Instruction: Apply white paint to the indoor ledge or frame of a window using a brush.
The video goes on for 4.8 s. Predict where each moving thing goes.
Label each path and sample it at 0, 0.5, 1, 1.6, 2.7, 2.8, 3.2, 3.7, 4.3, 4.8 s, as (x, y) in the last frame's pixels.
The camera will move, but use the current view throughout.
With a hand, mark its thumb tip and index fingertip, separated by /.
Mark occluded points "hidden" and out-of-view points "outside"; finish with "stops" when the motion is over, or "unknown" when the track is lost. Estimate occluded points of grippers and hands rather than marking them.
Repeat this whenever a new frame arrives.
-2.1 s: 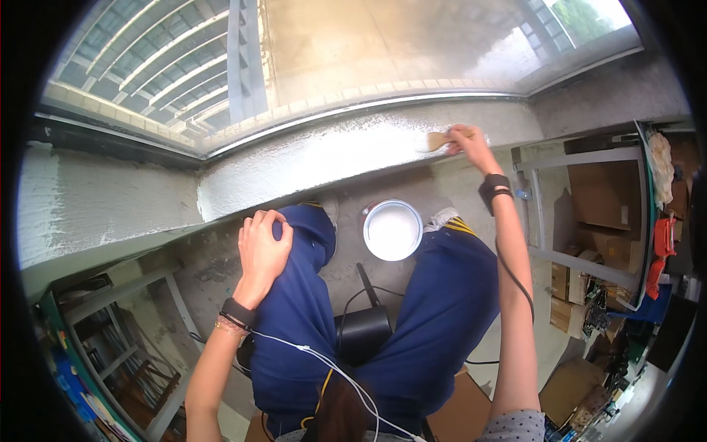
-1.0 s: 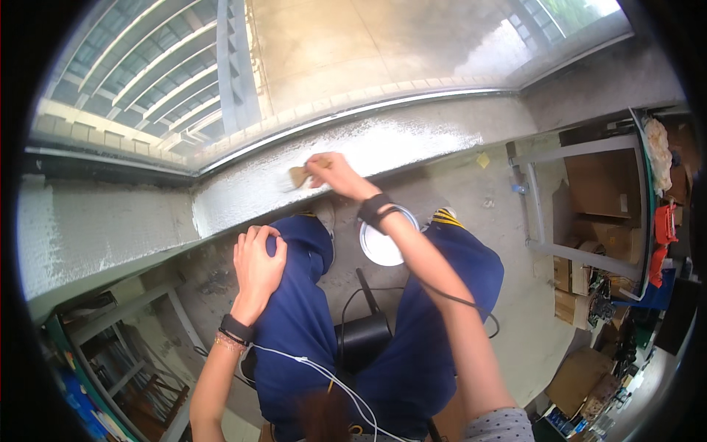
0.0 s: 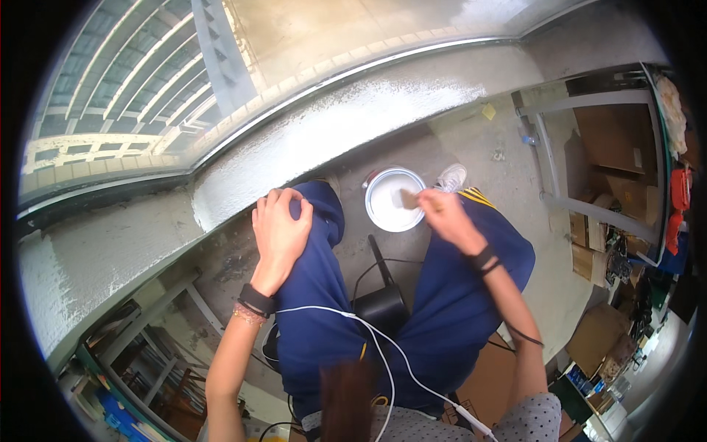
wooden-handled paintbrush: (414, 200) (391, 201) (399, 202) (418, 215) (448, 213) (452, 211) (491, 144) (468, 80) (446, 88) (423, 84)
left hand: (305, 202)/(299, 201) (291, 205)/(287, 205) (291, 204)/(286, 203) (301, 196)/(293, 196) (301, 194)/(293, 193) (302, 194)/(294, 193) (311, 208)/(299, 201) (469, 350)/(467, 342) (470, 347)/(477, 340) (481, 343)/(489, 334)
right hand: (427, 197)/(424, 197) (391, 205)/(390, 203) (413, 201)/(406, 199) (438, 222)/(429, 217) (473, 219)/(468, 221) (478, 217)/(472, 219) (515, 162)/(507, 156) (474, 85)/(471, 78) (438, 87)/(438, 85) (419, 85)/(421, 87)

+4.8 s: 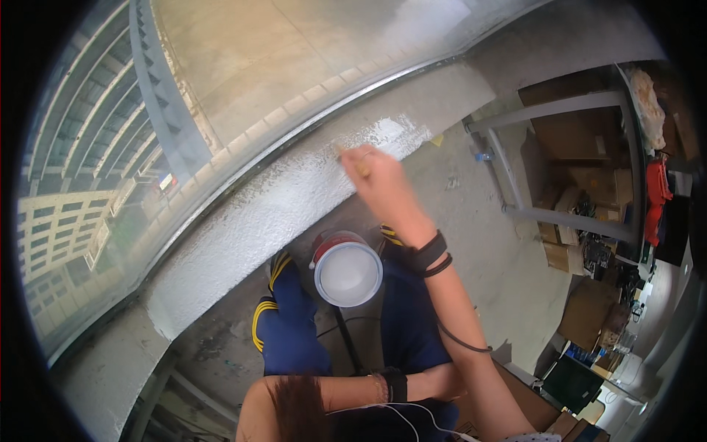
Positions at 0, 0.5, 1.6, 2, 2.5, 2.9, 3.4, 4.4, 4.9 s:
wooden-handled paintbrush: (351, 160) (335, 174) (270, 221) (266, 247) (326, 200) (200, 273) (204, 302) (254, 253) (322, 209)
left hand: (464, 392)/(471, 380) (437, 391)/(452, 380) (438, 380)/(452, 372) (443, 373)/(459, 367) (316, 363)/(270, 349) (334, 359)/(293, 340) (364, 360)/(346, 341) (289, 358)/(240, 343) (241, 366)/(198, 354)
right hand: (346, 164)/(349, 164) (328, 179)/(327, 174) (273, 235)/(275, 229) (268, 244)/(272, 244) (325, 194)/(328, 190) (194, 268)/(198, 257) (202, 302)/(203, 292) (248, 255)/(254, 249) (325, 205)/(325, 200)

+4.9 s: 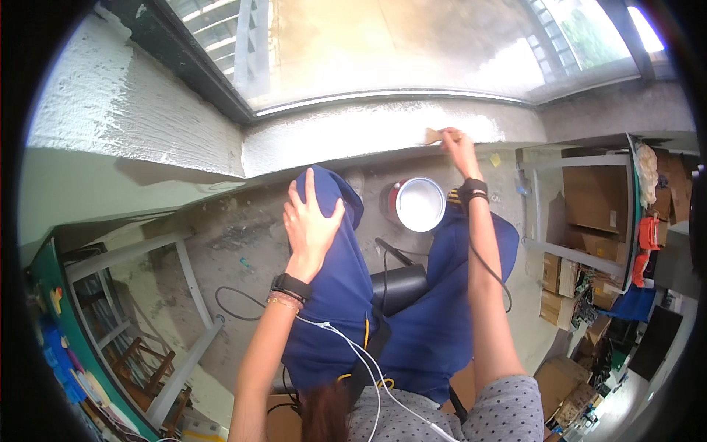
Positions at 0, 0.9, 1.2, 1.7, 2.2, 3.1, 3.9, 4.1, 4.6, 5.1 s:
wooden-handled paintbrush: (437, 136) (382, 156) (359, 171) (359, 178) (353, 182) (364, 178) (348, 182) stops
left hand: (335, 202)/(309, 169) (280, 214)/(246, 190) stops
right hand: (443, 132)/(440, 133) (386, 159)/(385, 155) (360, 179)/(361, 175) (358, 193)/(358, 184) (353, 199)/(352, 190) (361, 193)/(362, 183) (347, 197)/(348, 191) (348, 196)/(349, 190) stops

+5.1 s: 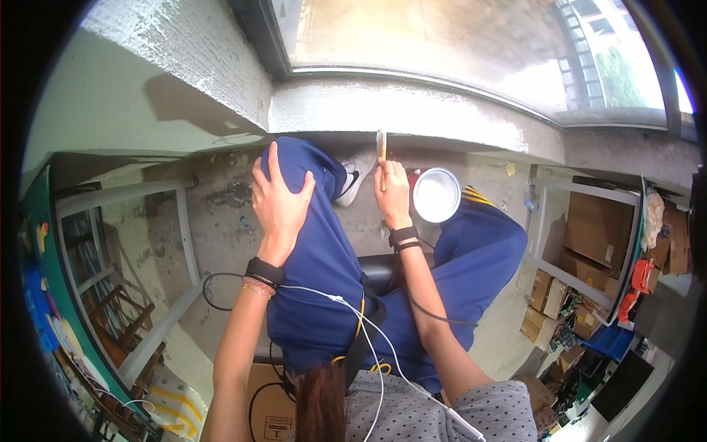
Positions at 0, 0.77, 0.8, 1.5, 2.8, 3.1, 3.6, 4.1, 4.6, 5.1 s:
wooden-handled paintbrush: (382, 156) (303, 106) (298, 100) (448, 113) (435, 193) (475, 194) (588, 275) (613, 321) (622, 357) (596, 281)
left hand: (307, 172)/(273, 143) (309, 174)/(278, 141) (311, 174)/(280, 140) (327, 169)/(296, 135) (415, 186)/(413, 145) (416, 186)/(411, 143) (288, 254)/(288, 239) (277, 252)/(273, 242) (299, 237)/(295, 232) (388, 254)/(406, 220)
right hand: (379, 168)/(382, 165) (309, 102)/(312, 103) (305, 98)/(306, 101) (450, 106)/(448, 108) (440, 192)/(438, 189) (496, 199)/(489, 196) (590, 301)/(590, 290) (603, 344)/(608, 332) (599, 380)/(606, 371) (602, 306)/(602, 299)

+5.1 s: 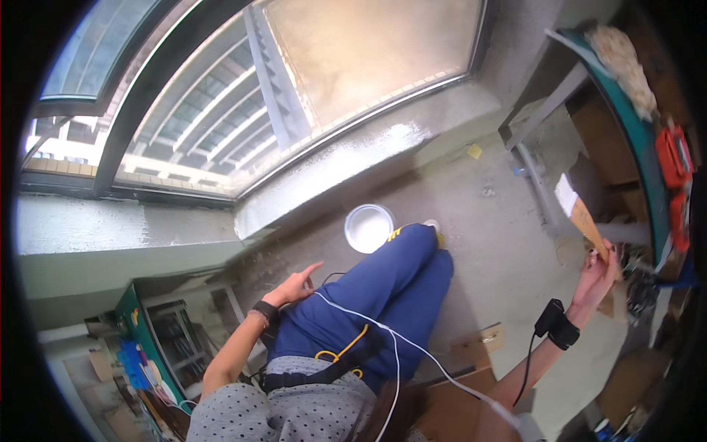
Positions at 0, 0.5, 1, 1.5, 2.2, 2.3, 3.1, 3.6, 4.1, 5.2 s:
wooden-handled paintbrush: (584, 221) (564, 16) (410, 90) (363, 211) (368, 226) (372, 230) (370, 221) stops
left hand: (311, 291)/(317, 263) (343, 319)/(335, 332) (530, 314)/(530, 317) (488, 273)/(492, 261) (369, 249)/(358, 249) (366, 251)/(357, 249) (373, 299)/(368, 281) (375, 296)/(371, 278) (376, 294)/(371, 278) (386, 294)/(380, 279)

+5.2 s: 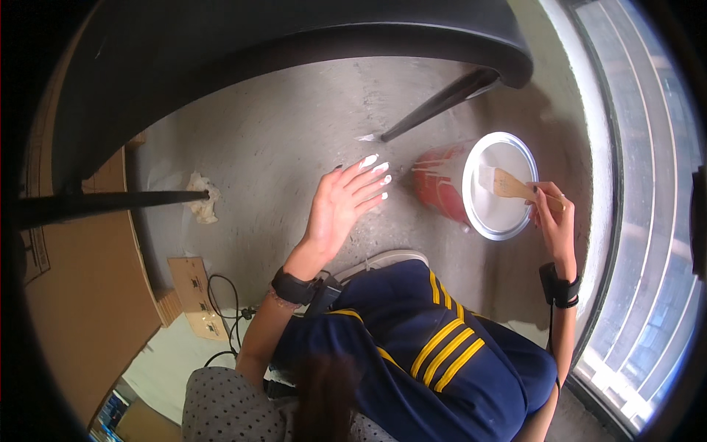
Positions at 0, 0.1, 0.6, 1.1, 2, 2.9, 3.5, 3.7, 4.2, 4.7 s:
left hand: (340, 167)/(374, 160) (338, 162)/(374, 157) (579, 258)/(591, 204) (563, 359)/(584, 357) (537, 349)/(560, 351) (558, 355)/(574, 348) (539, 352)/(557, 364) (535, 352)/(554, 371) (523, 355)/(531, 378) (542, 354)/(566, 355)
right hand: (539, 189)/(529, 188) (536, 191)/(526, 191) (515, 212)/(512, 204) (508, 211)/(508, 203) (506, 226)/(518, 212) (504, 194)/(519, 178) (527, 198)/(520, 198) (529, 199)/(520, 199) (519, 201)/(512, 203) (524, 214)/(516, 214)

